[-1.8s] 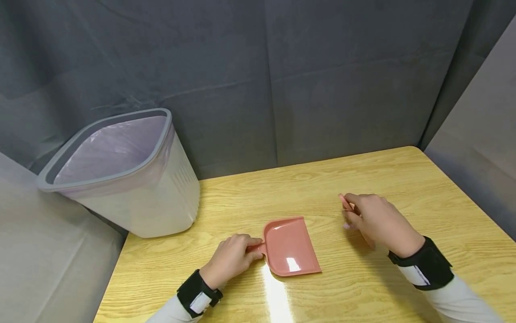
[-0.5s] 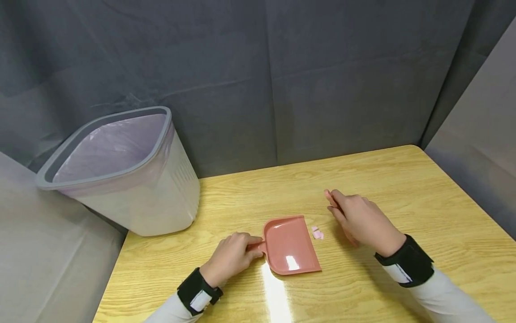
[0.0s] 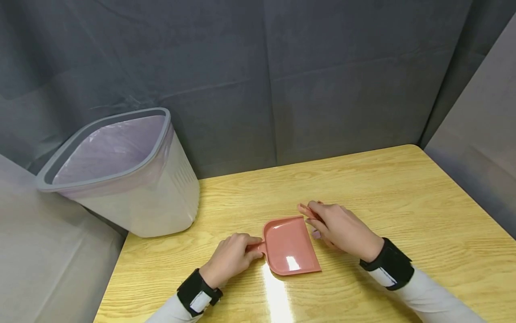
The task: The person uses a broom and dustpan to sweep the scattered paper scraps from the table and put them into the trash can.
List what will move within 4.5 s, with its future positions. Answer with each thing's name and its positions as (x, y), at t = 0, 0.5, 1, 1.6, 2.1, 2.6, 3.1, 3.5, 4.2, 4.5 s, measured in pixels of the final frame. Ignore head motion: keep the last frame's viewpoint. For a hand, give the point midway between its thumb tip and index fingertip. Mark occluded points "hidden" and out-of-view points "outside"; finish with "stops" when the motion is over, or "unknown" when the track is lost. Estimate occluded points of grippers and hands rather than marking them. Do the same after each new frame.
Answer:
pink dustpan: (289, 246) (289, 246) (289, 246) (289, 245) (288, 245) (288, 245) (289, 246) (289, 245) (287, 244) (272, 225)
small pink hand broom: (317, 224) (312, 233) (321, 225) (312, 231) (313, 225) (322, 217) (313, 234) (319, 224) (333, 219) (336, 221)
pink paper scraps: (316, 234) (309, 237) (307, 239) (300, 241) (300, 240) (303, 241) (301, 242) (290, 250) (289, 249) (275, 229)
left hand: (267, 247) (267, 247) (267, 247) (267, 247) (267, 247) (266, 247) (267, 247) (267, 247) (266, 247) (253, 233)
right hand: (309, 221) (302, 223) (310, 212) (309, 211) (313, 206) (315, 203) (304, 217) (318, 204) (326, 203) (329, 204)

